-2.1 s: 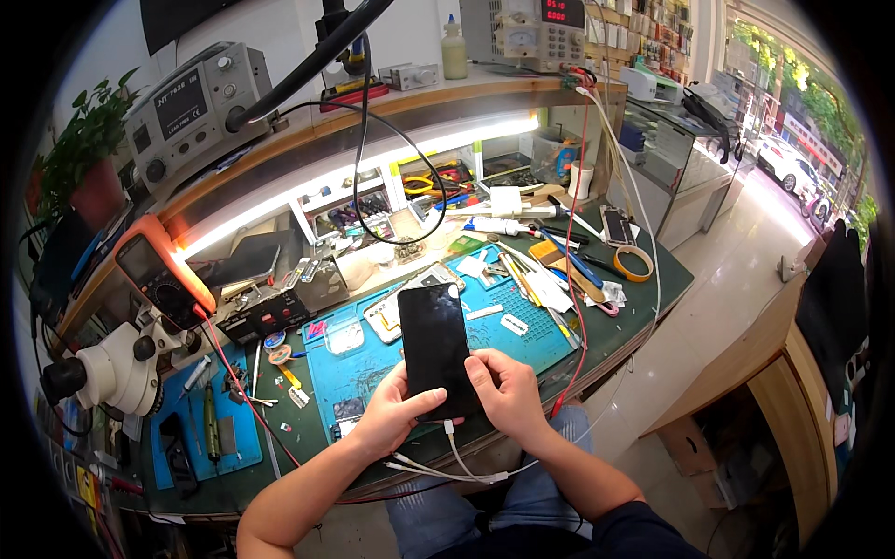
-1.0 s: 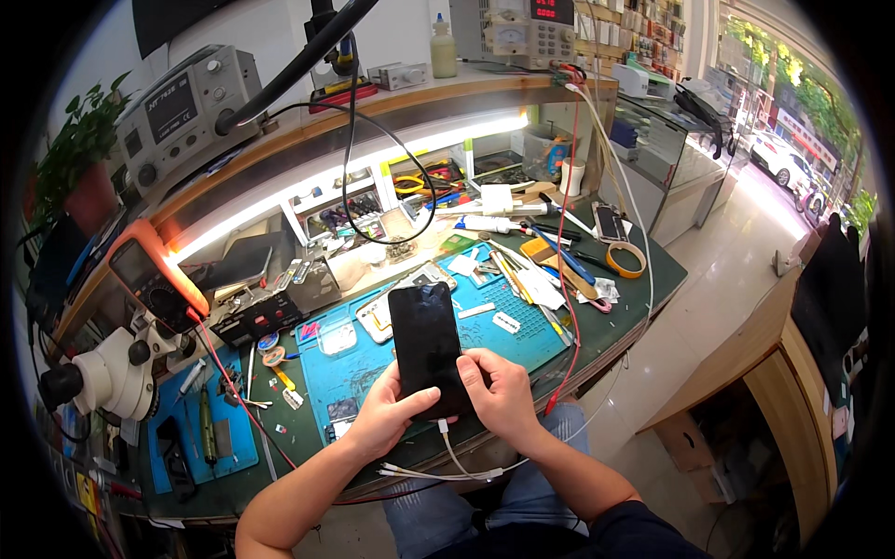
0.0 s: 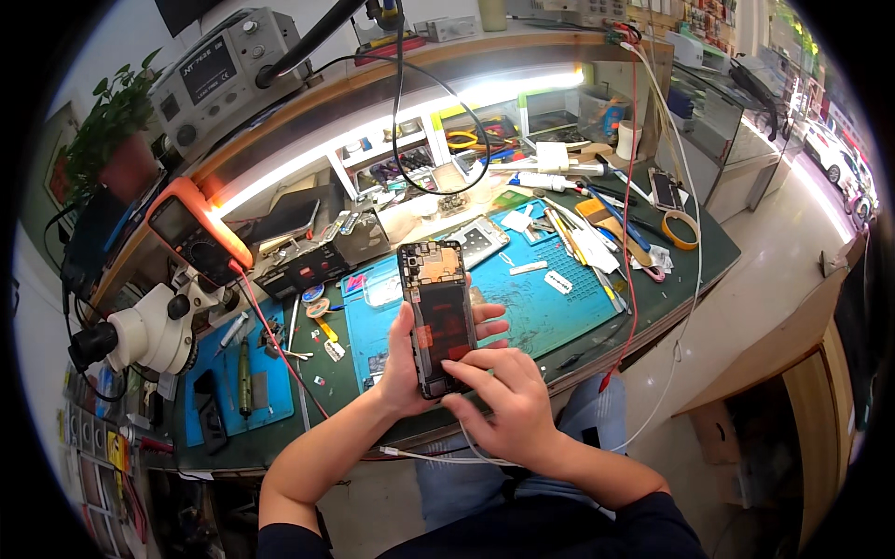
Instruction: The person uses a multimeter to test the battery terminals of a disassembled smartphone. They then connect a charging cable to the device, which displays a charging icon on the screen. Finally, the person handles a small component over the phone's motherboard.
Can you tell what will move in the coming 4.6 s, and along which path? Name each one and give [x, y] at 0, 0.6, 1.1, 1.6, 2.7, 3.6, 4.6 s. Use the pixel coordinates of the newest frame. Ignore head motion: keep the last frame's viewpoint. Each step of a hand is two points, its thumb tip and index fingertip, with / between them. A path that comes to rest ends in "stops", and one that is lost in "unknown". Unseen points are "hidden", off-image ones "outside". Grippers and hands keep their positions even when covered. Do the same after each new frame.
black smartphone with open back: [439, 320] [462, 324] [456, 333] [449, 339] [438, 320] [417, 317] [419, 317]
white multi-head charging cable: [506, 463] [506, 463] [506, 463] [506, 463] [506, 463] [556, 440] [578, 425]
left hand: [397, 292]/[470, 277] [432, 303]/[463, 287] [434, 308]/[447, 287] [441, 315]/[443, 294] [433, 298]/[467, 281] [418, 306]/[432, 276] [454, 348]/[417, 267]
right hand: [450, 401]/[454, 362] [488, 364]/[492, 336] [481, 375]/[490, 347] [473, 383]/[481, 351] [491, 353]/[471, 340] [468, 384]/[461, 388] [482, 380]/[488, 365]

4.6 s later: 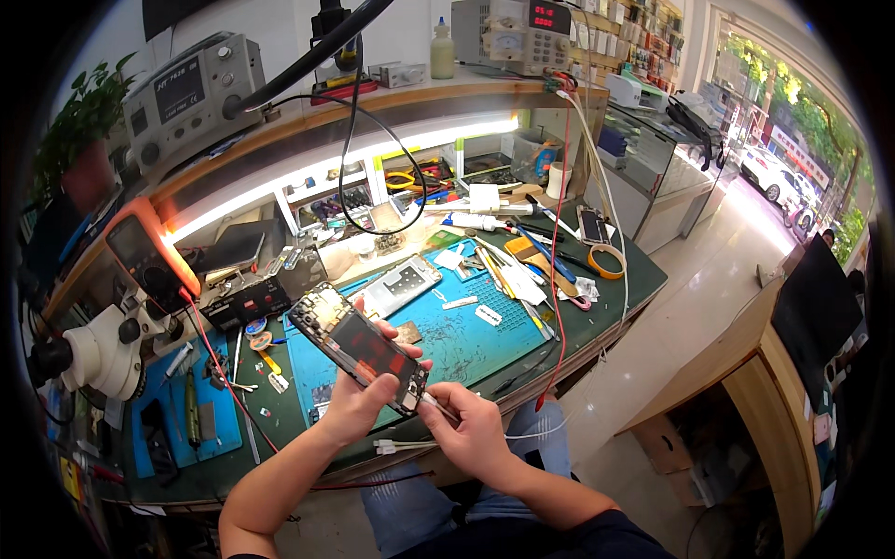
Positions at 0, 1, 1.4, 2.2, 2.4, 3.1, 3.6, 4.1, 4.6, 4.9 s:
black smartphone with open back: [359, 348] [350, 339] [339, 340] [349, 347] [356, 346] [390, 333] [398, 343] [403, 349] stops
white multi-head charging cable: [515, 437] [505, 437] [512, 434] [512, 441] [514, 446] [466, 467] stops
left hand: [394, 376]/[356, 301] [341, 334]/[361, 298] [364, 352]/[337, 294] [374, 360]/[354, 307] [371, 364]/[360, 313] [353, 332]/[397, 325] [367, 343]/[411, 328] [368, 341]/[419, 333] stops
right hand: [421, 406]/[426, 392] [412, 400]/[417, 381] [415, 393]/[417, 377] [413, 402]/[420, 384] [406, 404]/[415, 372] [426, 363]/[411, 348] [432, 358]/[423, 355] [627, 380]/[622, 365] [558, 433]/[568, 414] [545, 433]/[548, 424]

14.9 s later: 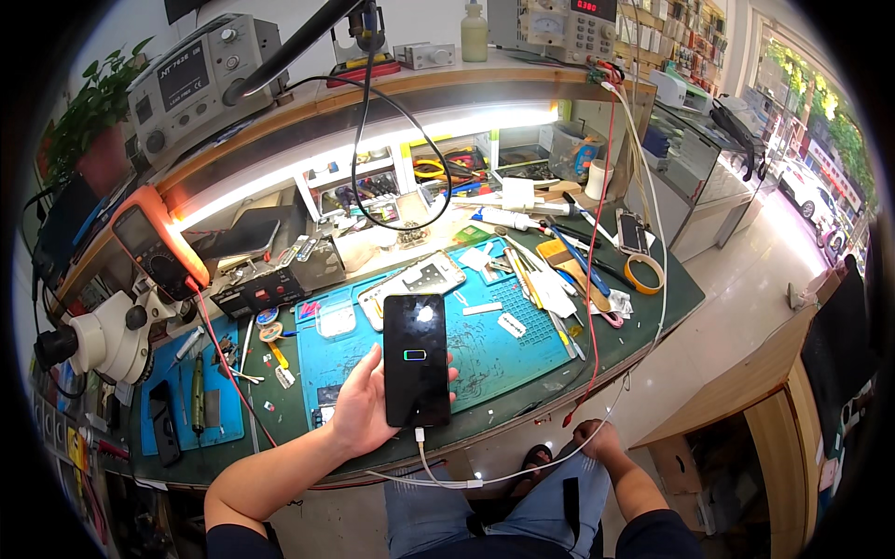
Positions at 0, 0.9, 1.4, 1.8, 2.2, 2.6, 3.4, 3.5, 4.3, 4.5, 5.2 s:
right hand: [578, 435]/[579, 435] [577, 434]/[578, 435] [577, 433]/[579, 435] [578, 435]/[579, 435] [578, 435]/[579, 436] [579, 435]/[579, 434] [579, 435]/[580, 435] [579, 435]/[580, 435] [613, 423]/[610, 421] [645, 424]/[644, 420] [452, 359]/[443, 360]

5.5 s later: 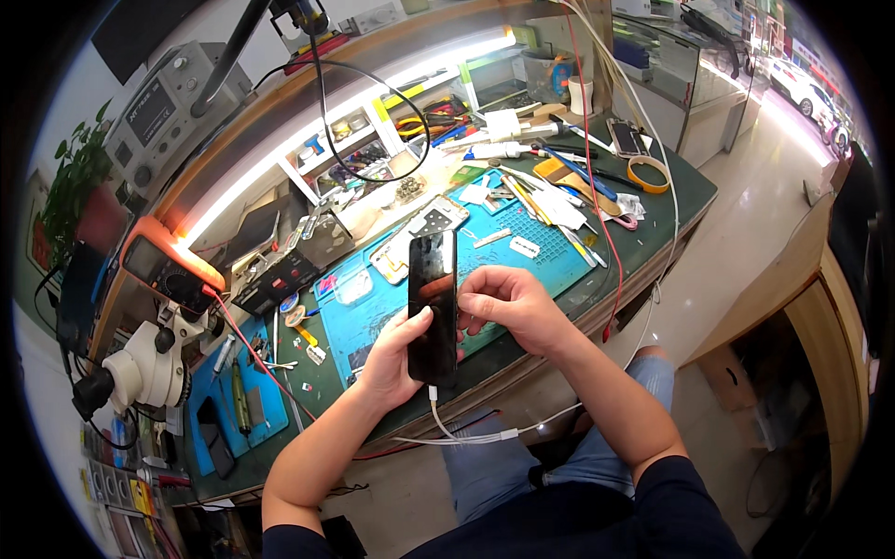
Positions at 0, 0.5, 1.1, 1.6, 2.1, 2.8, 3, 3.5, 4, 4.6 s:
black smartphone with open back: [434, 307] [432, 308] [431, 307] [431, 298] [411, 292] [394, 296] [390, 298] [392, 297] [390, 299] [403, 300]
white multi-head charging cable: [503, 435] [503, 435] [503, 435] [503, 435] [503, 435] [541, 421] [544, 421] stops
left hand: [422, 310]/[446, 303] [422, 310]/[445, 305] [409, 303]/[447, 299] [382, 288]/[443, 275] [355, 284]/[434, 268] [343, 295]/[423, 266] [348, 298]/[420, 267] [356, 304]/[422, 270] [340, 301]/[412, 265] [355, 294]/[428, 272]
right hand: [465, 301]/[459, 303] [462, 304]/[458, 305] [465, 296]/[459, 301] [470, 285]/[459, 282] [491, 319]/[487, 311] [433, 364]/[426, 372] [436, 363]/[428, 370] [436, 364]/[428, 371] [438, 367]/[429, 372] [444, 366]/[433, 370]

